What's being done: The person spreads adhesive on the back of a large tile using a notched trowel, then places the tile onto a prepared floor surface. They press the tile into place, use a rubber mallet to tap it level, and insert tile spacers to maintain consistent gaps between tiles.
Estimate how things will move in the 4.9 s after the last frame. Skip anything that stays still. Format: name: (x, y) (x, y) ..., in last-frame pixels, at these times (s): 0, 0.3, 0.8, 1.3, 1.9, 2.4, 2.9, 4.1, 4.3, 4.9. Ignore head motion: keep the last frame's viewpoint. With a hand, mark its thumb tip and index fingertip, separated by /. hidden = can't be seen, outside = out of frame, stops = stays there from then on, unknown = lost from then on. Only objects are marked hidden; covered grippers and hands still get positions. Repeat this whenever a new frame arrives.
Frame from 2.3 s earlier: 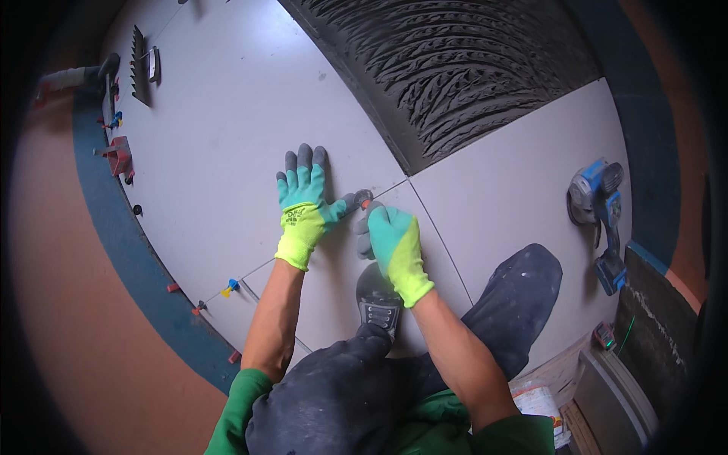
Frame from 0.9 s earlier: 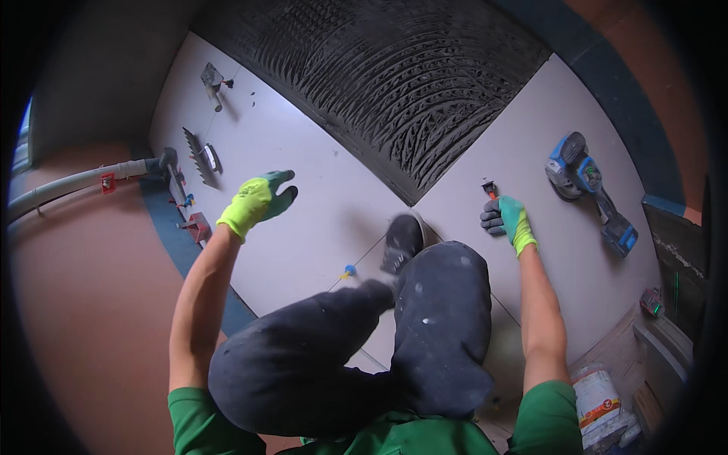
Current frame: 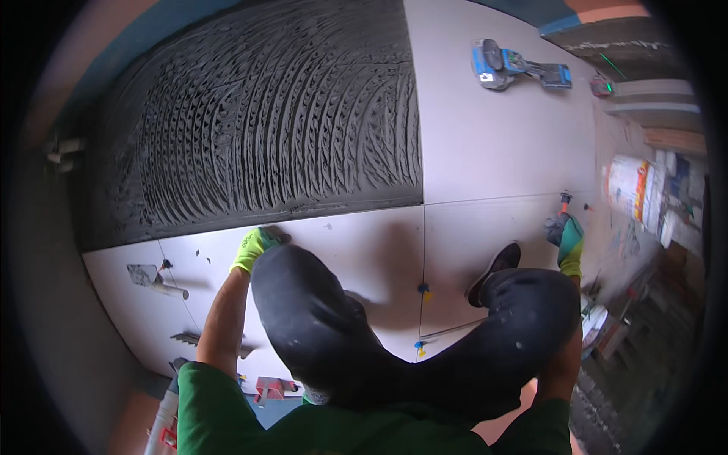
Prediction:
black and orange tile leveler: (565, 202) (583, 218) (476, 155) (429, 183) (443, 197) (442, 224) (429, 227) stops
left hand: (284, 244)/(282, 239) (278, 243)/(281, 240) (254, 272)/(258, 268) (296, 232)/(293, 237) (367, 243)/(369, 248) (371, 224)/(374, 236) (408, 240)/(404, 249) (433, 244)/(438, 248) stops
right hand: (561, 212)/(553, 213) (580, 235)/(570, 234) (486, 165)/(478, 175) (449, 184)/(447, 185) (461, 203)/(454, 208) (456, 234)/(460, 239) (437, 237)/(442, 243) (428, 230)/(431, 245) (429, 232)/(436, 246) (430, 228)/(434, 237)

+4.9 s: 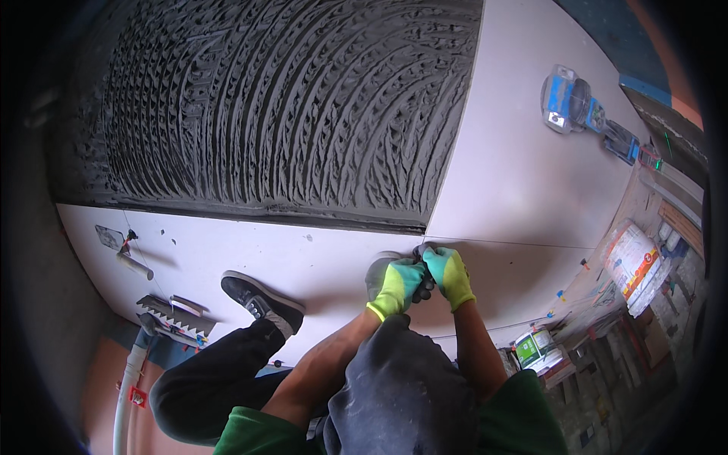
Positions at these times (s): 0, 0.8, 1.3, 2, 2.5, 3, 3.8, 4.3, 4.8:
left hand: (423, 269)/(428, 276) (424, 271)/(427, 276) (420, 264)/(424, 272) (425, 249)/(430, 256) (428, 244)/(430, 256) (413, 250)/(425, 260) (393, 256)/(408, 260) (401, 233)/(390, 231) (390, 252)/(404, 267)
right hand: (424, 249)/(424, 257) (428, 254)/(423, 264) (423, 249)/(415, 260) (434, 237)/(428, 253) (485, 306)/(487, 295) (466, 256)/(464, 244) (444, 215)/(457, 209) (452, 217)/(466, 218) (443, 213)/(455, 215)

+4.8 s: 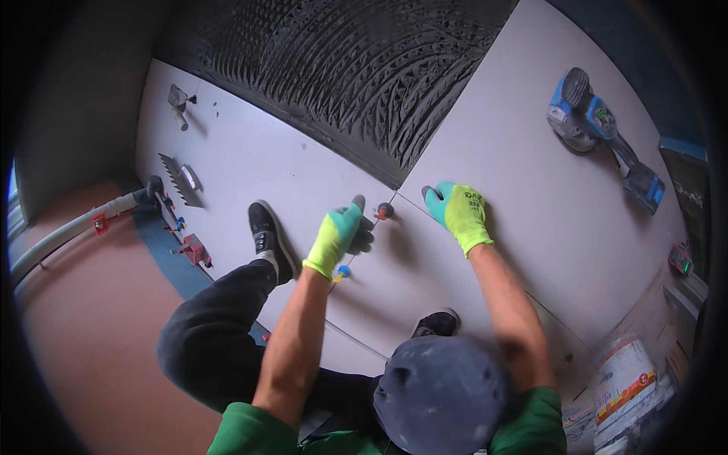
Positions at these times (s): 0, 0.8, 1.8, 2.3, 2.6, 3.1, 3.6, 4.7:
black and orange tile leveler: (384, 212) (383, 220) (387, 227) (386, 210) stops
left hand: (361, 194)/(368, 225) (378, 220)/(398, 238) (383, 222)/(402, 234) (380, 206)/(398, 223) (308, 76)/(318, 100) (362, 241)/(347, 230) (387, 194)/(386, 184) (401, 230)/(402, 189)
right hand: (429, 191)/(442, 204) (399, 216)/(393, 210) (398, 223)/(396, 221) (399, 211)/(389, 198) (466, 208)/(472, 203) (495, 213)/(496, 213) (588, 264)/(584, 263) (596, 141)/(594, 128)

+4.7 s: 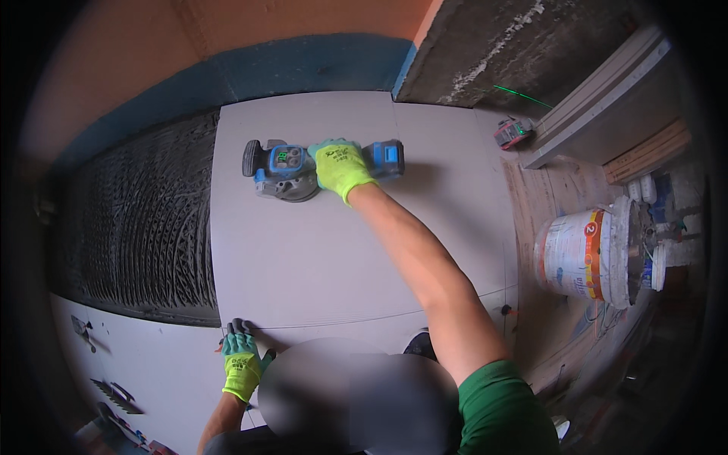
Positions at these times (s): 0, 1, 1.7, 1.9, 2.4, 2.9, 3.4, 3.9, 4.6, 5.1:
blue cordless tile vibrator: (307, 166) (382, 136) (379, 140) (372, 136) (360, 131) (354, 128) (372, 145) (422, 159) (411, 155) (409, 154)
left hand: (267, 351)/(240, 322) (347, 111)/(340, 111) (350, 115)/(340, 123) (343, 111)/(333, 119) (329, 107)/(321, 118) (324, 103)/(314, 116) (341, 119)/(331, 128) (395, 127)/(385, 132) (383, 125)/(373, 129) (382, 125)/(371, 130)
right hand: (323, 165)/(316, 157) (380, 138)/(395, 146) (378, 145)/(393, 156) (371, 144)/(387, 153) (360, 136)/(377, 144) (352, 133)/(370, 143) (369, 144)/(383, 157) (420, 161)/(429, 172) (410, 155)/(420, 165) (407, 152)/(418, 165)

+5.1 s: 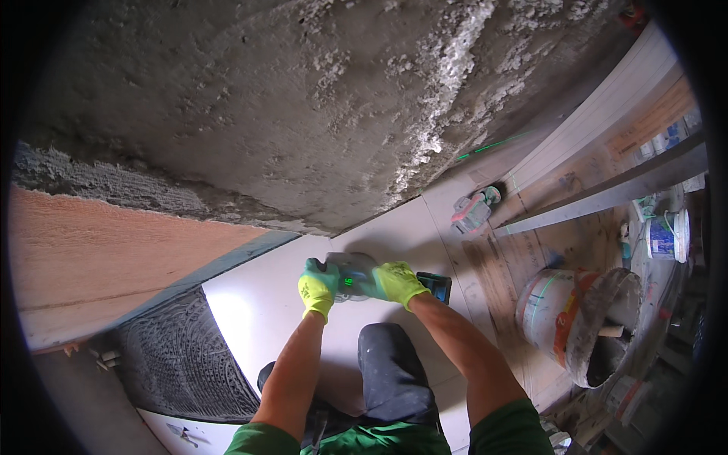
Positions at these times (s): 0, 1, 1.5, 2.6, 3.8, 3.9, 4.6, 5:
blue cordless tile vibrator: (365, 280) (225, 319) (200, 332) (414, 363) (434, 354) (434, 353) (443, 355) (447, 377)
left hand: (330, 263)/(323, 269) (242, 291)/(242, 296) (229, 303)/(231, 306) (364, 328)/(357, 330) (380, 340)/(373, 343) (381, 340)/(374, 342) (381, 336)/(374, 340) (384, 314)/(374, 316)
right hand: (360, 284)/(379, 281) (271, 300)/(290, 292) (259, 308)/(277, 298) (395, 349)/(409, 344) (422, 359)/(424, 361) (422, 359)/(424, 360) (423, 352)/(425, 350) (406, 360)/(416, 351)

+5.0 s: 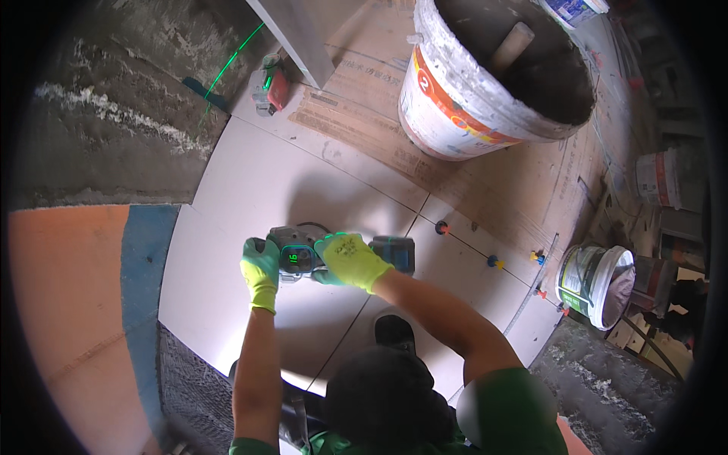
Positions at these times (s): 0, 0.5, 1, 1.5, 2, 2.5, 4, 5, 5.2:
blue cordless tile vibrator: (318, 255) (298, 181) (311, 161) (274, 322) stops
red box with metal ruler: outside outside outside outside outside outside outside (301, 440) (302, 439)
left hand: (269, 239)/(266, 247) (307, 297)/(266, 277) (292, 325)/(279, 307) (288, 439)/(285, 438) outside outside outside/(328, 453) (320, 438)/(314, 433) (328, 447)/(321, 440)
right hand: (319, 271)/(327, 255) (356, 171)/(366, 166) (339, 151)/(340, 129) (349, 376)/(343, 373) (253, 327)/(258, 318) (228, 315)/(234, 307) (278, 276)/(288, 262) (471, 229)/(469, 225) (480, 224)/(476, 223)

